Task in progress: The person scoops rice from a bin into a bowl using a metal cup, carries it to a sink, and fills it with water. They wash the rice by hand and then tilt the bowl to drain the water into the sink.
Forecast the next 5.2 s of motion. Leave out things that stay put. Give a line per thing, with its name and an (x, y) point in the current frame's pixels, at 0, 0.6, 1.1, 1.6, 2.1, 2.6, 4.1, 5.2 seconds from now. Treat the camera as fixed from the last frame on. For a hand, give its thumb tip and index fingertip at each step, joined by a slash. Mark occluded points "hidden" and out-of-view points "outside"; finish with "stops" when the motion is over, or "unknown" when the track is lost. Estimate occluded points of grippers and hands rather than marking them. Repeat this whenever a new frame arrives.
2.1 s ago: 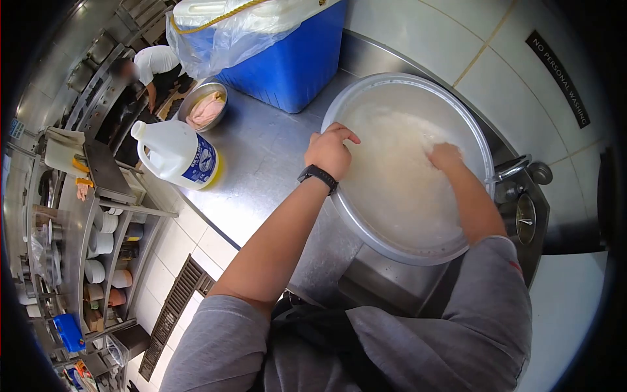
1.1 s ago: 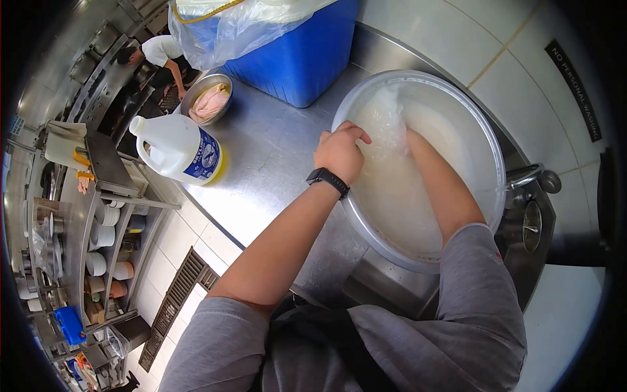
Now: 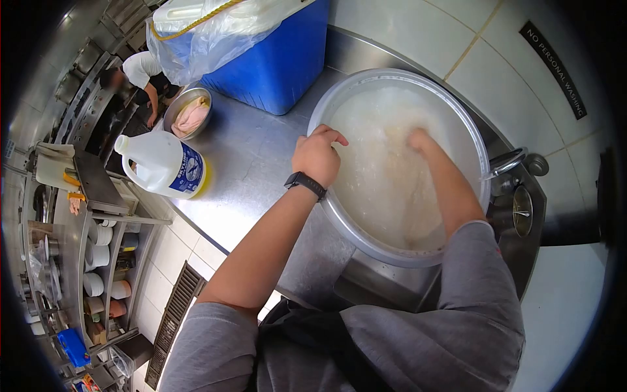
left hand: (324, 149)/(342, 144) (326, 148)/(343, 143) (327, 147)/(343, 142) (325, 148)/(342, 143) (325, 148)/(342, 143) (325, 150)/(341, 142) (325, 149)/(341, 143) (326, 138)/(305, 127)
right hand: (408, 137)/(407, 135) (380, 222)/(370, 215) (418, 164)/(420, 162) (422, 209)/(420, 211) (359, 160)/(363, 152) (433, 174)/(433, 172) (398, 223)/(389, 221) (470, 189)/(465, 182)

